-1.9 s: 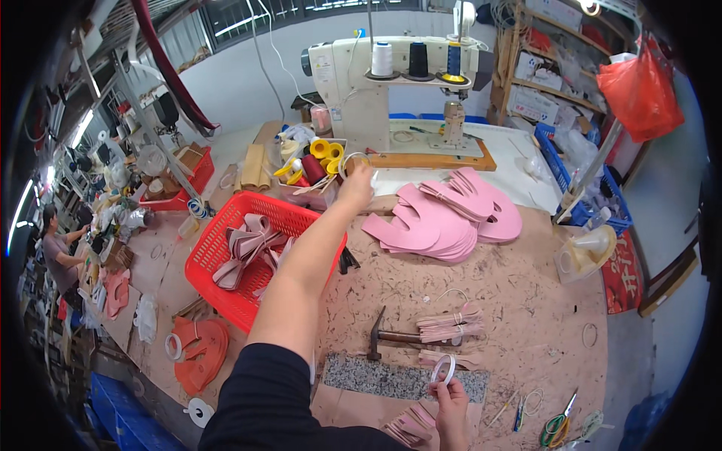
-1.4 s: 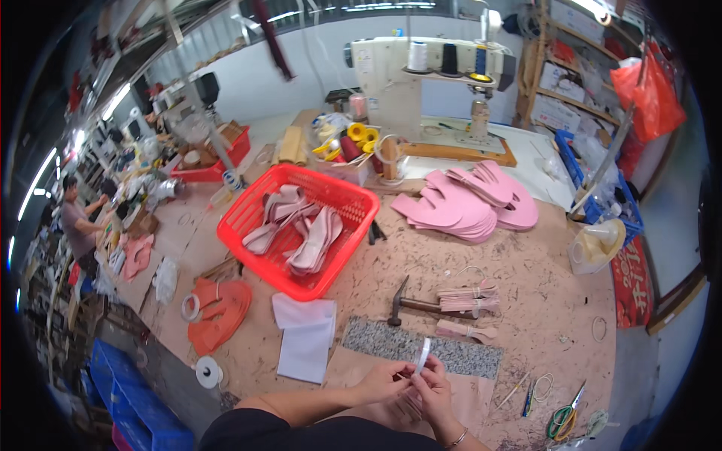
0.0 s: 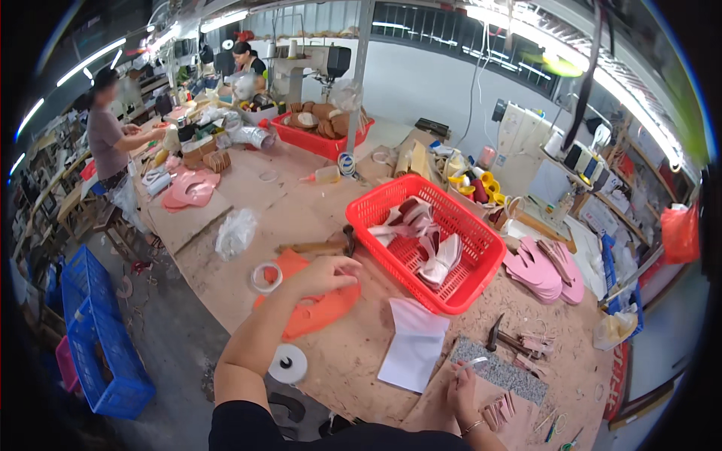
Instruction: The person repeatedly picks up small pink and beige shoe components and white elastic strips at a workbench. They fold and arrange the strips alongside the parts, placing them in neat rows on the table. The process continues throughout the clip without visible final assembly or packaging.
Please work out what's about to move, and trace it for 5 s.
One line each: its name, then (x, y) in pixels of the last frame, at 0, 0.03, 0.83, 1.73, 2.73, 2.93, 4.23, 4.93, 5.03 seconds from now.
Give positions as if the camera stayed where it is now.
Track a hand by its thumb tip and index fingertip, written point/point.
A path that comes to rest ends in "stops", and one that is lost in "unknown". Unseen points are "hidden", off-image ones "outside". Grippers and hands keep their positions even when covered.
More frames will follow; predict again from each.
white tape roll: (475, 362) (476, 360) (463, 400) (453, 398) (527, 385) stops
white tape roll: (381, 156) (381, 156) (381, 156) (434, 180) (526, 419) outside outside outside outside
left hand: (354, 281)/(360, 268) (347, 271)/(352, 260) (366, 178)/(367, 176) (413, 199)/(415, 194) (506, 422)/(519, 417) outside/(501, 443) outside (463, 445)/(466, 433) (461, 445)/(464, 435)
right hand: (452, 378)/(451, 369) (452, 377)/(452, 367) (446, 388)/(453, 374) (442, 381)/(449, 368) (545, 413)/(539, 396) outside/(503, 439) outside outside/(482, 445) outside/(482, 446)

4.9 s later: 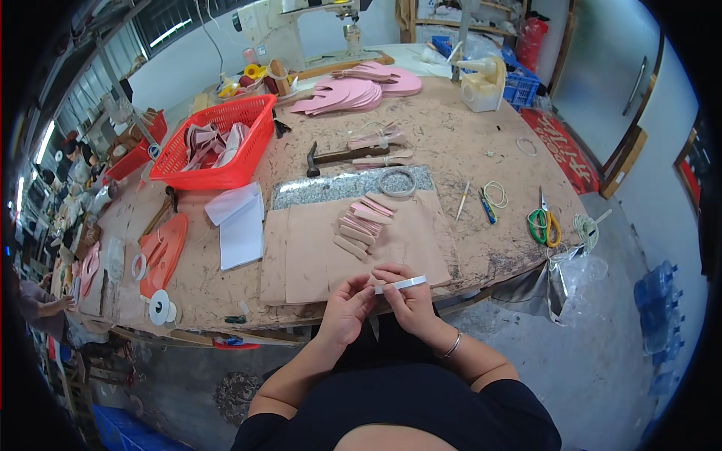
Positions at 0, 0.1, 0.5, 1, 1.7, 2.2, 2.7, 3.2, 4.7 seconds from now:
white tape roll: (405, 284) (405, 287) (422, 298) (456, 269) (396, 235) (440, 229) (442, 257) (406, 263) (437, 269)
stack of pink and beige strips: (363, 225) (363, 225) (363, 225) (363, 225) (360, 208) (349, 207) stops
left hand: (369, 290)/(364, 275) (366, 290)/(361, 277) (362, 294)/(351, 288) (376, 259)/(352, 231) (350, 236)/(367, 205) (363, 227)/(360, 216) (358, 291)/(359, 280) (358, 306)/(354, 284) (372, 287)/(364, 268)
right hand: (383, 287)/(375, 273) (378, 292)/(374, 275) (385, 293)/(385, 283) (420, 258)/(424, 255) (363, 225)/(364, 219) (419, 223)/(418, 224) (409, 264)/(419, 265) (369, 273)/(381, 273) (401, 261)/(408, 257)

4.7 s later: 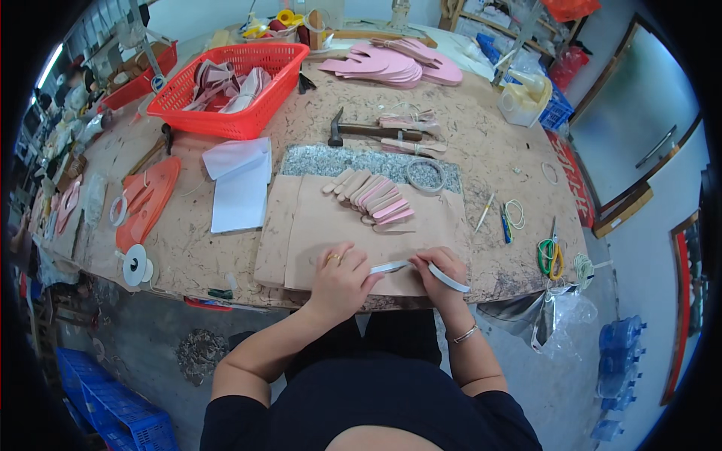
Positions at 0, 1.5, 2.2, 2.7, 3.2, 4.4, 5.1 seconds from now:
white tape roll: (448, 277) (447, 267) (430, 247) (434, 252) (445, 253) (446, 315) (479, 353)
small beige strip: (384, 268) (323, 224) stops
small beige strip: hidden (387, 263) (368, 262) (375, 259) (382, 257) (391, 270) (297, 257)
left hand: (377, 283)/(373, 261) (379, 289)/(376, 265) (371, 292)/(369, 269) (382, 298)/(374, 261) (381, 299)/(372, 260) (373, 257)/(376, 255) (359, 256)/(357, 233)
right hand: (413, 261)/(421, 258) (406, 260)/(412, 264) (384, 251)/(396, 252) (388, 254)/(398, 244) (407, 249)/(414, 243) (407, 290)/(418, 292) (452, 375)/(467, 352)

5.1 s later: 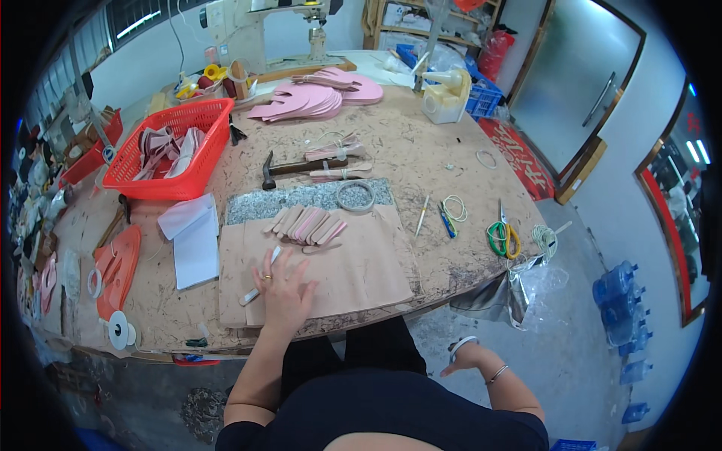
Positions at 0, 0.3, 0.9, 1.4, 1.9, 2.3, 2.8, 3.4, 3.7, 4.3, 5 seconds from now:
white tape roll: (464, 347) (448, 324) (395, 242) (393, 294) (387, 315) (385, 306) (402, 308) (406, 281) (392, 294) (406, 283) (395, 305)
left hand: (312, 285)/(305, 264) (327, 286)/(323, 267) (377, 277)/(381, 271) (360, 300)/(364, 285) (351, 306)/(349, 302) (350, 310)/(352, 295) (109, 400)/(48, 297) (306, 277)/(306, 262) (319, 273)/(313, 241) (179, 415)/(125, 291) (365, 303)/(366, 298)
right hand: (442, 375)/(453, 350) (443, 371)/(451, 357) (413, 264)/(397, 256) (367, 304)/(365, 275) (348, 323)/(343, 289) (346, 317)/(343, 283) (368, 300)/(366, 269) (396, 274)/(378, 254) (374, 286)/(356, 263) (404, 275)/(381, 264) (351, 330)/(360, 264)

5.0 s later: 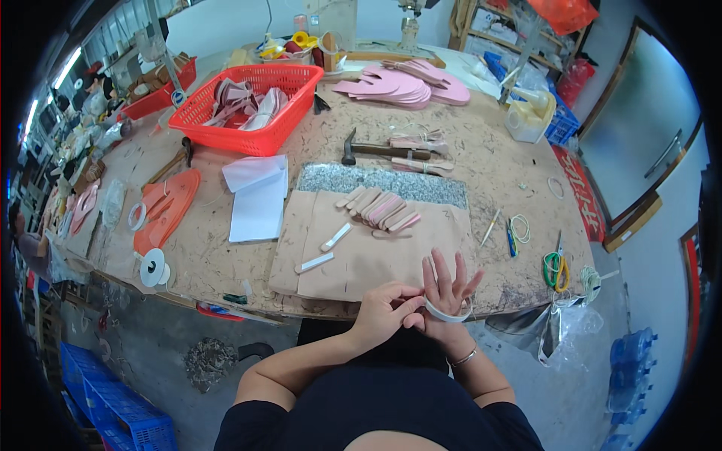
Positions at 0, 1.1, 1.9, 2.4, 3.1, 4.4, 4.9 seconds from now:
white tape roll: (448, 308) (472, 283) (429, 274) (458, 281) (466, 294) (459, 296) (451, 316)
small beige strip: hidden (398, 280) (371, 281) (385, 277) (403, 279) (410, 280) (393, 284)
left hand: (420, 299)/(421, 294) (380, 284)/(380, 276) (376, 311)/(377, 289) (384, 312)/(380, 284) (385, 312)/(381, 283) (392, 308)/(393, 282) (391, 283)/(390, 282)
right hand: (401, 323)/(425, 260) (438, 278)/(442, 278) (391, 278)/(399, 279) (423, 271)/(434, 260) (427, 283)/(439, 275) (425, 283)/(438, 277) (413, 296)/(423, 295)

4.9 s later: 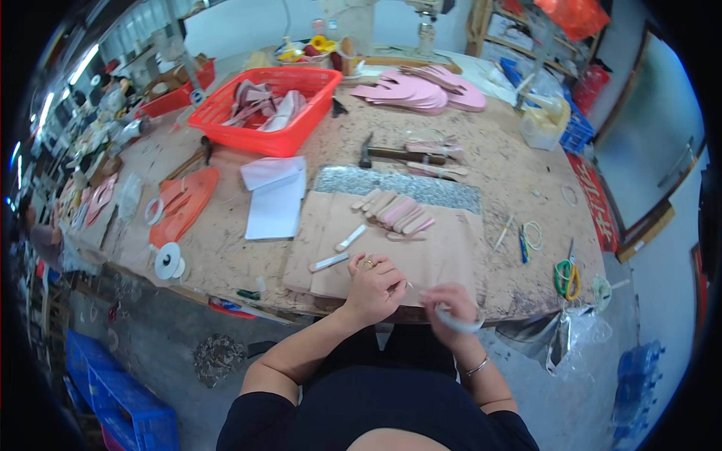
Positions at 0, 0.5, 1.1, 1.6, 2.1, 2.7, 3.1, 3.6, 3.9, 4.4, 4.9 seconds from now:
white tape roll: (459, 319) (465, 319) (474, 317) (497, 295) (477, 306) (464, 313) (471, 309) (482, 319) (519, 317) (517, 310) (460, 288)
small beige strip: (403, 283) (335, 242) stops
small beige strip: hidden hidden hidden hidden hidden hidden hidden hidden hidden (403, 244) (399, 285)
left hand: (401, 285)/(401, 284) (351, 227)/(345, 203) (359, 235)/(324, 173) (402, 240)/(401, 217) (441, 283)/(445, 266) (430, 289)/(433, 285) (421, 296)/(424, 291) (430, 305)/(428, 301) (412, 233)/(412, 223) (391, 251)/(395, 244) (387, 290)/(386, 264)
right hand: (423, 298)/(433, 297) (437, 292)/(444, 292) (449, 291)/(456, 288) (474, 272)/(484, 261) (448, 288)/(472, 252) (436, 301)/(463, 262) (442, 306)/(458, 266) (457, 295)/(475, 270) (502, 286)/(499, 286) (492, 285)/(497, 289) (420, 278)/(430, 282)

